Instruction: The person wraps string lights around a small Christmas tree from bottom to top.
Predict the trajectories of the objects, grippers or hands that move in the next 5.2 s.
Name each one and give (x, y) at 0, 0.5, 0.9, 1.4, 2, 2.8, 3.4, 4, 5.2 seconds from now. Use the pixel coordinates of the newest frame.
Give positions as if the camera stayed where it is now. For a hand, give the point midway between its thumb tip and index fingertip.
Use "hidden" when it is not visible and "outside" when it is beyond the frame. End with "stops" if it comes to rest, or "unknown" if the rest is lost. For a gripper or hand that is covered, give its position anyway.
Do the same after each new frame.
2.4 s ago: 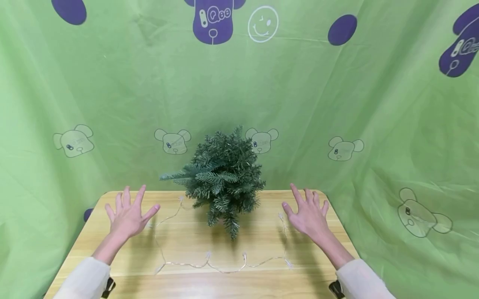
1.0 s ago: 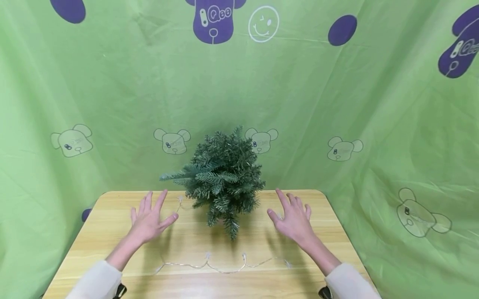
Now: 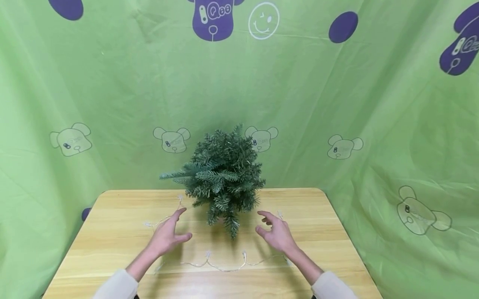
white star string lights: (223, 271) (223, 271) (223, 271) (223, 271) (223, 270) (222, 270) (221, 269) (226, 254) (221, 243)
left hand: (201, 219) (207, 225) (207, 242) (205, 254) (198, 256) (192, 259) (191, 260) (191, 263) (177, 247)
right hand: (268, 219) (264, 225) (261, 239) (260, 251) (258, 259) (255, 266) (256, 264) (270, 245) (297, 238)

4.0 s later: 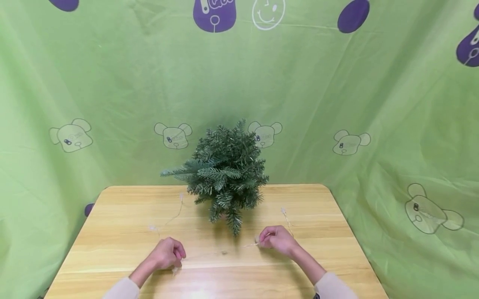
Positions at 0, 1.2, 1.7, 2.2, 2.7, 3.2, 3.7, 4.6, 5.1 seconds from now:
white star string lights: (228, 252) (224, 241) (222, 237) (228, 221) (232, 211) (233, 201) (238, 202) (245, 223) (250, 231)
left hand: (194, 260) (179, 244) (172, 240) (170, 225) (172, 206) (174, 186) (188, 176) (215, 191) (217, 215)
right hand: (274, 242) (301, 236) (308, 235) (315, 218) (317, 213) (319, 212) stops

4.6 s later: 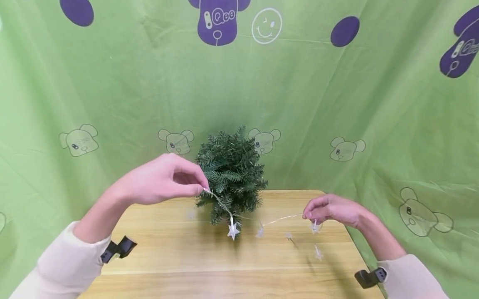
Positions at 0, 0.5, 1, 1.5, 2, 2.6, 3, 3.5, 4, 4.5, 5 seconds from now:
white star string lights: (245, 223) (249, 231) (256, 229) (274, 227) (278, 232) (282, 222) (283, 217) (284, 219) (283, 217) (277, 233) (276, 226)
left hand: (217, 191) (219, 214) (233, 209) (257, 204) (270, 212) (275, 205) (278, 197) (281, 197) (277, 196) (280, 195) (305, 202)
right hand: (317, 216) (318, 217) (319, 217) (324, 215) (325, 215) (328, 214) (328, 214) (328, 215) (328, 214) (329, 211) (332, 209)

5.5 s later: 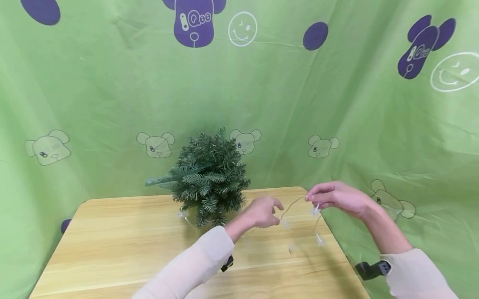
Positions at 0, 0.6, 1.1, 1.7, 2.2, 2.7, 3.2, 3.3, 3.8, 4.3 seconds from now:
white star string lights: (274, 224) (281, 231) (291, 196) (281, 159) (266, 155) (263, 155) (252, 161) (251, 163) (252, 161) (261, 157)
left hand: (291, 215) (289, 238) (306, 197) (301, 143) (288, 137) (288, 133) (276, 148) (275, 150) (274, 147) (287, 137)
right hand: (319, 199) (324, 195) (325, 193) (329, 188) (324, 186) (322, 185) stops

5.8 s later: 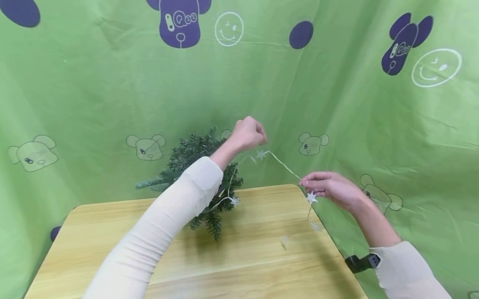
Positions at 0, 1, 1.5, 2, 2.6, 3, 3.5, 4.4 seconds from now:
white star string lights: (252, 158) (239, 158) (242, 159) (244, 157) (246, 161) (244, 142) (237, 132) (219, 123)
left hand: (276, 141) (254, 151) (268, 158) (291, 175) (281, 160) (264, 136) (245, 118) (219, 114)
right hand: (313, 185) (307, 184) (306, 182) (304, 180) (303, 180) (299, 178) (292, 179) (281, 173)

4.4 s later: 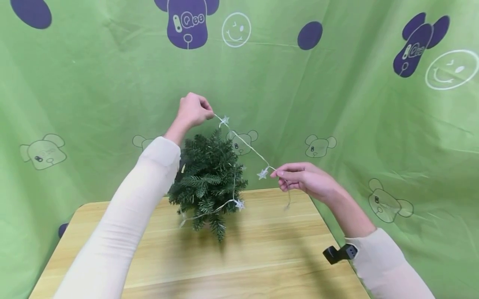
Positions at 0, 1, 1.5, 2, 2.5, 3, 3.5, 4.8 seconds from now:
white star string lights: (225, 125) (219, 133) (217, 133) (217, 131) (205, 136) (205, 140) (209, 140) (198, 151)
left hand: (225, 115) (206, 123) (202, 123) (206, 119) (196, 126) (196, 133) (218, 140) (181, 131)
right hand: (286, 176) (286, 169) (282, 164) (289, 151) (275, 152) (267, 159) (266, 161) (247, 175)

